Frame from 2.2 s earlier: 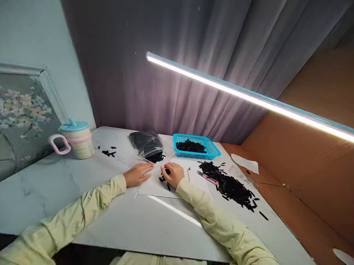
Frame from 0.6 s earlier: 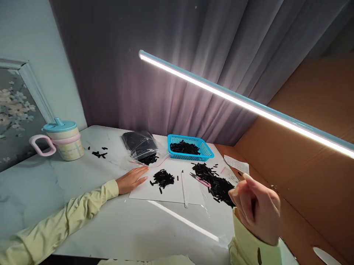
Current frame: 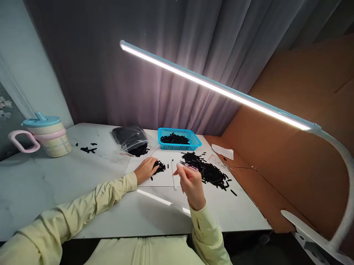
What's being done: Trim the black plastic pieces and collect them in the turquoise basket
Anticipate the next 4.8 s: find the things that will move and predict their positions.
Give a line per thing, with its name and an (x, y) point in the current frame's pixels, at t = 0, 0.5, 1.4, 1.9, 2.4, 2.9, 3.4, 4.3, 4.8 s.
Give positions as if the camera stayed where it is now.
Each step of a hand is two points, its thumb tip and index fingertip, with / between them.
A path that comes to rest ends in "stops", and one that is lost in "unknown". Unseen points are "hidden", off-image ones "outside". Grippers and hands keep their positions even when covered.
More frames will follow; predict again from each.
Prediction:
handful of black plastic pieces: (159, 166) (156, 168) (148, 156) (151, 159) (152, 160) (153, 162) (153, 163) (149, 168) (150, 171)
left hand: (158, 167)/(159, 164) (158, 162)/(158, 161) (156, 151)/(151, 150) (156, 148)/(160, 150) unknown
right hand: (178, 168)/(174, 181) (169, 174)/(173, 189) (186, 179)/(185, 187) (150, 173)/(153, 176) (148, 183)/(149, 179) (154, 165)/(152, 163) (153, 163)/(152, 159) (167, 170)/(165, 169) (166, 169)/(164, 170)

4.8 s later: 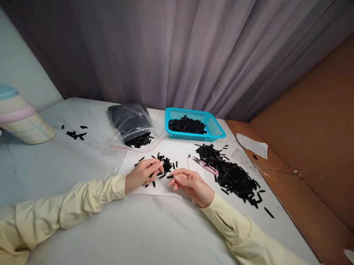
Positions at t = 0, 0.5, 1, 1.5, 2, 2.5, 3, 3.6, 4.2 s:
handful of black plastic pieces: (152, 174) (154, 171) (150, 170) (158, 164) (164, 159) stops
black plastic piece: (170, 177) (171, 173) (166, 166) (178, 161) (180, 156) (181, 157) (181, 155) (182, 157) (179, 159)
left hand: (165, 163)/(161, 173) (168, 167)/(159, 180) (165, 168)/(156, 180) (176, 146)/(170, 156) (175, 155)/(180, 156) (177, 157)/(184, 155) (175, 157)/(185, 152) (175, 158)/(184, 155) (175, 157)/(179, 161)
right hand: (176, 178)/(172, 176) (175, 173)/(171, 172) (170, 162)/(169, 168) (181, 158)/(180, 162) (185, 155)/(182, 157) (186, 155)/(182, 158) (186, 156)/(181, 156) (187, 156)/(182, 161) (184, 156)/(177, 163)

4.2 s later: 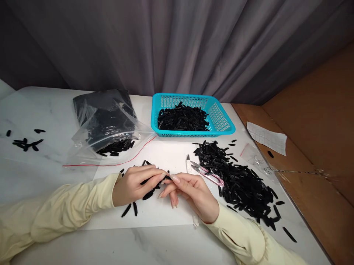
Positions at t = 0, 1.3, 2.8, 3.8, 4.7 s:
handful of black plastic pieces: (144, 182) (145, 185) (144, 188) (143, 183) (146, 166)
black plastic piece: (168, 177) (169, 177) (171, 179) (173, 172) hidden
left hand: (161, 176)/(169, 177) (159, 178)/(174, 172) (162, 183)/(175, 175) (159, 176)/(173, 162) (152, 146)/(167, 152)
right hand: (174, 175)/(164, 184) (174, 181)/(167, 175) (172, 181)/(170, 180) (178, 176)/(175, 169) (152, 166)/(142, 163)

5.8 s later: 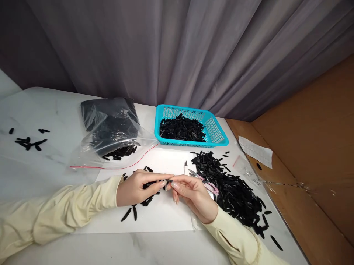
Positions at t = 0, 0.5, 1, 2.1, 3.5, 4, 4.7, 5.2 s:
left hand: (163, 183)/(175, 177) (162, 185)/(177, 177) (161, 183)/(173, 170) (164, 183)/(174, 181) (162, 183)/(174, 178) stops
right hand: (174, 185)/(169, 181) (171, 187)/(167, 185) (174, 182)/(172, 181) (176, 180)/(173, 178) (174, 178)/(173, 188) (174, 182)/(172, 183) stops

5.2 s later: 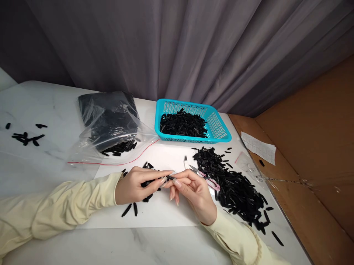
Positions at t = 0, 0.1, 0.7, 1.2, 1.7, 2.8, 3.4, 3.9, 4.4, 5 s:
handful of black plastic pieces: (146, 184) (146, 184) (147, 184) (146, 169) (147, 168) (148, 174) (148, 178) (148, 182) stops
black plastic piece: (170, 178) (170, 178) (171, 179) (202, 128) hidden hidden hidden hidden hidden hidden
left hand: (162, 179)/(175, 173) (162, 180)/(175, 174) (162, 181)/(175, 176) (159, 154)/(167, 152) (156, 149)/(166, 149) (163, 173)/(172, 170) (164, 178)/(174, 165) (165, 179)/(176, 173) (165, 176)/(176, 172) (164, 179)/(176, 173)
right hand: (176, 181)/(175, 181) (176, 180)/(175, 181) (176, 181)/(173, 181) (205, 131)/(205, 126) (152, 166)/(145, 162) (173, 177)/(166, 182) (171, 179)/(172, 180) (174, 175)/(177, 182) (175, 176)/(174, 178) (174, 179)/(175, 175)

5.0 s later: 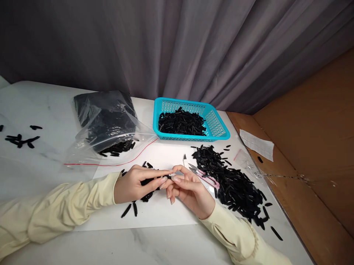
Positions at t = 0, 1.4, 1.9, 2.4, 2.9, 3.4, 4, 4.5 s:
handful of black plastic pieces: (145, 182) (143, 175) (145, 169) (145, 173) (146, 168) (148, 182) stops
black plastic piece: (169, 177) (176, 167) hidden hidden hidden hidden hidden hidden
left hand: (163, 179)/(175, 172) (160, 169)/(170, 164) (154, 151)/(166, 156) (157, 152)/(160, 165) (162, 166)/(170, 165) (164, 181)/(174, 176) stops
right hand: (174, 178)/(174, 174) (185, 167)/(183, 164) (175, 146)/(171, 148) (146, 176)/(149, 177) (168, 181)/(173, 180) (167, 184)/(173, 179) (167, 184)/(168, 181) (168, 182)/(171, 178)

